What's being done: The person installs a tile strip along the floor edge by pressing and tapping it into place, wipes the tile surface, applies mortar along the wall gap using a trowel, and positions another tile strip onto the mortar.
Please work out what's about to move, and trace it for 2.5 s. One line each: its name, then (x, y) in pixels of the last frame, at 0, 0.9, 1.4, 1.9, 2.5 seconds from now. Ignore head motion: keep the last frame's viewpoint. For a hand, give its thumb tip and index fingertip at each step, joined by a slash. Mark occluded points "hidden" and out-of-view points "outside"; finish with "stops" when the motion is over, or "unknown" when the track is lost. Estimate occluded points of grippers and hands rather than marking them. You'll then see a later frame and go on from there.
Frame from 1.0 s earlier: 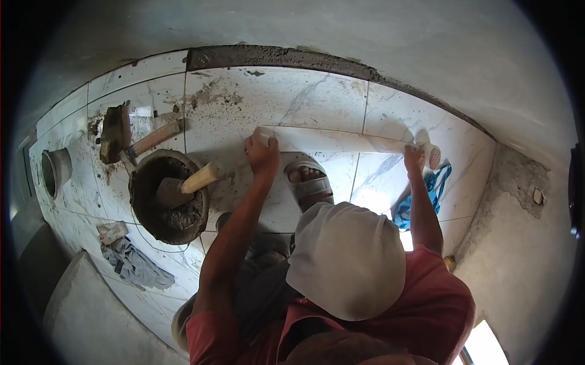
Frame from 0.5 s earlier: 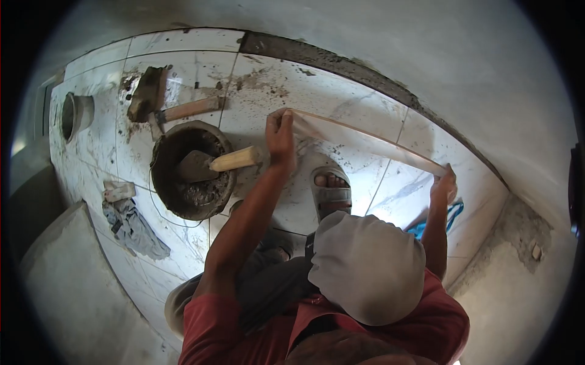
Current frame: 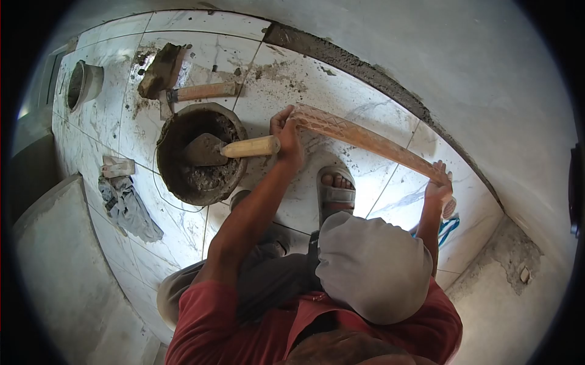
long narrow tile strip: (369, 141) (361, 140) (359, 142) (358, 141) (358, 130)
left hand: (295, 116)/(289, 108) (286, 117)/(283, 108) (282, 119)/(276, 111) (281, 119)/(273, 111) (275, 99)/(276, 96)
right hand: (443, 170)/(449, 169) (433, 167)/(433, 162) (427, 166)/(428, 163) (424, 167)/(429, 164) (431, 166)/(429, 160)

